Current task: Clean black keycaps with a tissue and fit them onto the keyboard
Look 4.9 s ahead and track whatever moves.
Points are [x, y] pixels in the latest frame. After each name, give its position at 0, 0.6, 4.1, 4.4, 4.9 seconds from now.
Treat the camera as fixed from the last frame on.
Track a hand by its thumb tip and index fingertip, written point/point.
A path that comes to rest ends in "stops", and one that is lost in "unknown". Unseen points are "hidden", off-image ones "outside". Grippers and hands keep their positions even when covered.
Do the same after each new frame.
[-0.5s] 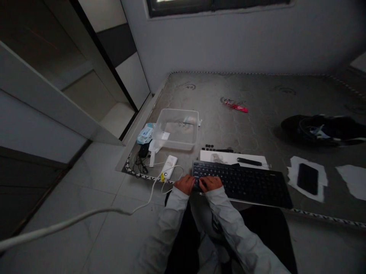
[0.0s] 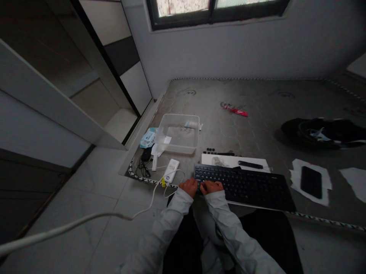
small black keycap: hidden hidden [223, 205] [214, 204] [199, 185]
left hand: [195, 184]/[195, 186] [193, 185]/[195, 185] [224, 204]/[219, 194] [212, 206]/[208, 202] [196, 184]/[195, 183]
right hand: [203, 184]/[203, 187] [202, 183]/[202, 186] [229, 206]/[221, 208] [218, 209]/[215, 204] [204, 186]/[203, 183]

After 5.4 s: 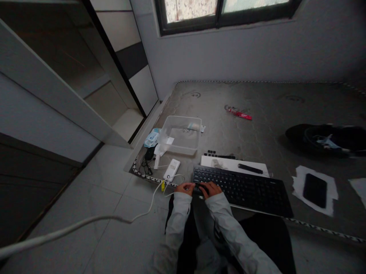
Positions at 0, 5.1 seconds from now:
left hand: [193, 184]/[193, 185] [183, 184]/[184, 181]
right hand: [200, 187]/[200, 184] [228, 149]/[227, 150]

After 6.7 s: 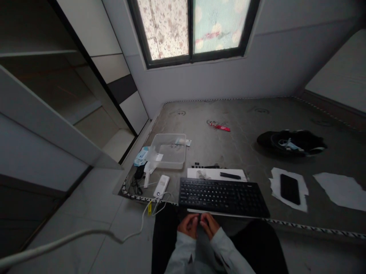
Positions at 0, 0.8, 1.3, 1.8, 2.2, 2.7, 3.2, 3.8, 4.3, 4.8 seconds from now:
crumpled white tissue: [202, 174] [203, 168] [214, 232] [233, 260] [231, 262] [233, 262] [224, 267] [227, 267] [223, 256] [229, 263]
small black keycap: [199, 218] [192, 242] [204, 244] [211, 251] [217, 258] [227, 269] [227, 266] hidden hidden [227, 264]
left hand: [192, 216]/[194, 214] [189, 236]/[187, 238] [210, 242]/[212, 241] [227, 270]/[224, 264] outside/[239, 272] [224, 270]/[226, 262] [225, 270]/[222, 261] [231, 273]/[227, 258] [220, 264]/[221, 257] [229, 271]/[225, 253]
right hand: [202, 220]/[202, 222] [207, 172]/[209, 173] [222, 247]/[217, 247] outside/[237, 267] outside/[227, 255] [250, 266]/[240, 251] [233, 271]/[226, 256] [233, 267]/[233, 272] [223, 272]/[222, 258] [235, 270]/[226, 257]

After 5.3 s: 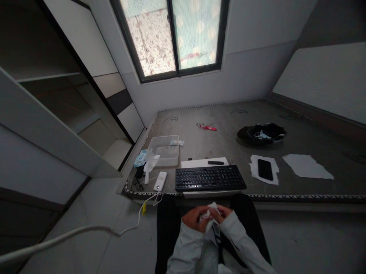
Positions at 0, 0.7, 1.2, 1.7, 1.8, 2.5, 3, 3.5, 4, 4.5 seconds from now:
crumpled white tissue: [210, 212] [211, 221] [213, 214] [211, 212] [210, 212] [206, 213] [200, 179] [200, 166] stops
small black keycap: hidden hidden [205, 208] hidden hidden hidden [188, 196] [188, 197] [188, 186] [190, 186]
left hand: [210, 217]/[208, 210] [207, 215]/[209, 210] [206, 212]/[205, 206] [204, 209]/[205, 203] [203, 209]/[205, 203] [199, 211]/[200, 203] [188, 198]/[186, 196] [187, 197]/[186, 196] [188, 183]/[189, 182] [189, 184]/[189, 182]
right hand: [210, 209]/[206, 210] [209, 211]/[210, 214] [215, 203]/[211, 206] unknown

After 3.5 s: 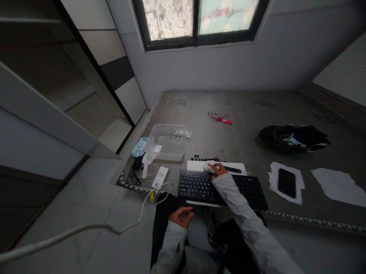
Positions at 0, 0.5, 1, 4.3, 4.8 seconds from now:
small black keycap: [193, 210] [194, 194] [196, 193] hidden hidden
left hand: [192, 211]/[190, 207] [194, 191]/[195, 189] [195, 190]/[195, 188] [167, 195]/[170, 200] [167, 195]/[170, 200]
right hand: [213, 175]/[208, 166] [206, 198]/[203, 197] [205, 205]/[200, 198] unknown

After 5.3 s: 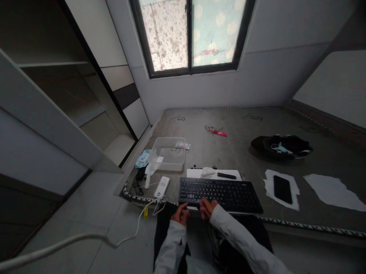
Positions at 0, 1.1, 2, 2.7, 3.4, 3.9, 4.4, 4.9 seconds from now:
crumpled white tissue: [208, 173] [208, 173] [209, 226] [215, 239] [219, 248] [217, 252] [223, 251] [225, 263]
small black keycap: hidden [197, 229] [208, 218] hidden hidden hidden [219, 239] hidden
left hand: [186, 209]/[187, 206] [197, 232]/[195, 228] [209, 222]/[205, 216] [218, 241]/[219, 233] [216, 245]/[214, 234] [213, 246]/[215, 237] [219, 244]/[215, 230] [221, 251]/[221, 237]

